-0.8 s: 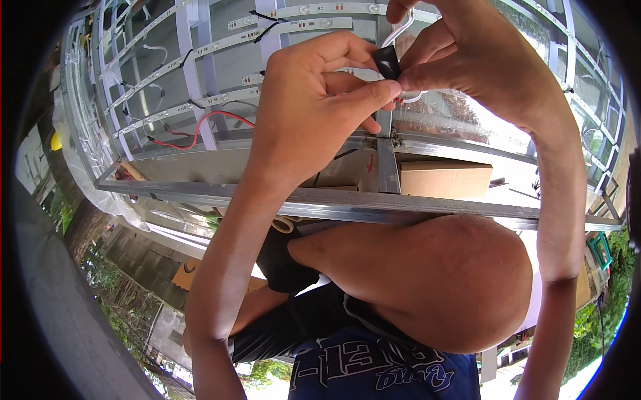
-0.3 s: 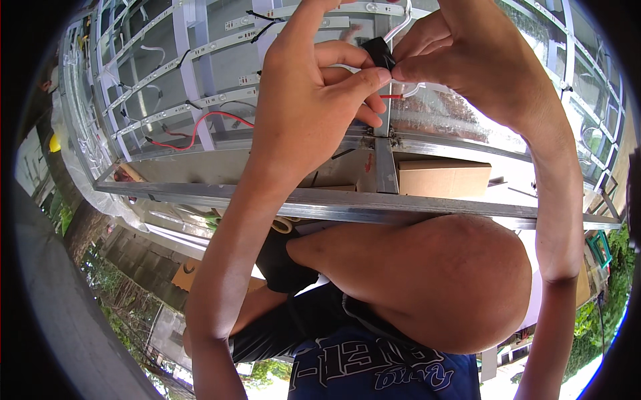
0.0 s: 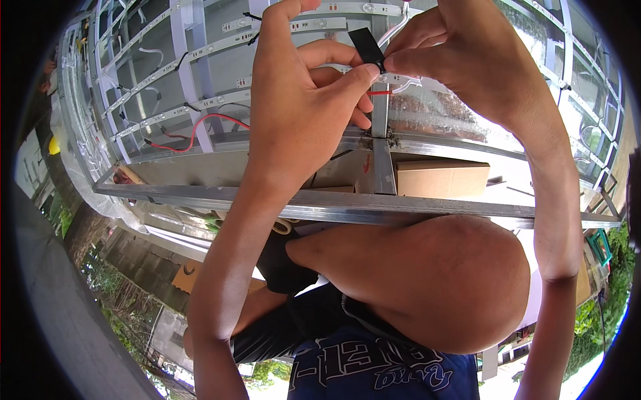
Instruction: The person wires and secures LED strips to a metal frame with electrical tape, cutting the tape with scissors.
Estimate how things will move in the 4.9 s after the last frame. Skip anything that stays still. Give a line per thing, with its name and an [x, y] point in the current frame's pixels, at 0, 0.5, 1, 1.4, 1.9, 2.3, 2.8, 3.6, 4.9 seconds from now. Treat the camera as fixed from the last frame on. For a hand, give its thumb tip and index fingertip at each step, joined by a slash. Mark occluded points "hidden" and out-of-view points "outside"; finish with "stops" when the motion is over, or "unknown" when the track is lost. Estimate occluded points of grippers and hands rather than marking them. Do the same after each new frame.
strip of black electrical tape: [368, 48] [372, 48] [383, 44] [376, 47] [395, 64] [383, 67] [393, 83] [381, 79] [383, 43]
white LED strip lead wire: [396, 27] [398, 27] [407, 27] [394, 34] [398, 30] [389, 33] [391, 43] [392, 55] hidden
left hand: [376, 70]/[326, 11] [371, 68]/[326, 6] [384, 63]/[356, 11] [382, 68]/[362, 29] [377, 69]/[383, 58] [371, 68]/[376, 34] [375, 70]/[381, 60] [372, 71]/[377, 68] [372, 78]/[381, 58]
right hand: [403, 58]/outside [403, 58]/outside [406, 78]/[414, 22] [404, 78]/[411, 28] [409, 61]/[416, 13] [409, 57]/[416, 12] [413, 71]/[408, 39] [395, 74]/[382, 70] [406, 58]/[413, 63]

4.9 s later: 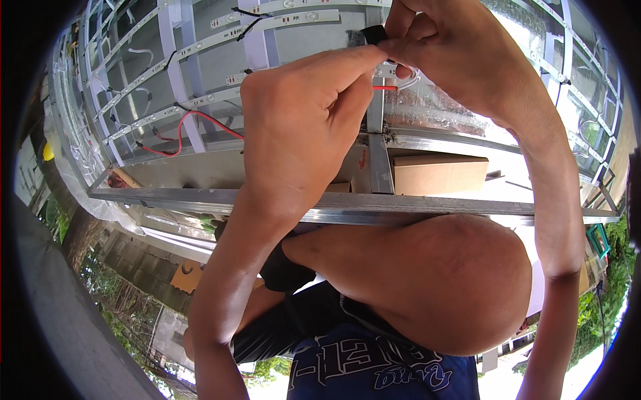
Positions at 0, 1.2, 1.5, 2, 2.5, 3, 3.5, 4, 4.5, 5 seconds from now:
strip of black electrical tape: [374, 35] [380, 59] [371, 71] [364, 74] [353, 56] [364, 47] [367, 34] [367, 34] [366, 35] [371, 28]
left hand: [362, 72]/[372, 52] [354, 65]/[367, 48] [353, 65]/[364, 55] [354, 66]/[355, 64] [348, 61]/[358, 59] [350, 64]/[353, 57] [363, 52]/[359, 44] [355, 47]/[355, 42] [353, 47]/[347, 39] [363, 51]/[364, 31]
right hand: [398, 50]/[405, 55] [406, 53]/outside [401, 44]/[397, 3] [386, 61]/[373, 37] [391, 71]/[388, 48] [383, 47]/[395, 36] [378, 34]/[389, 30] [375, 28]/[379, 22] stops

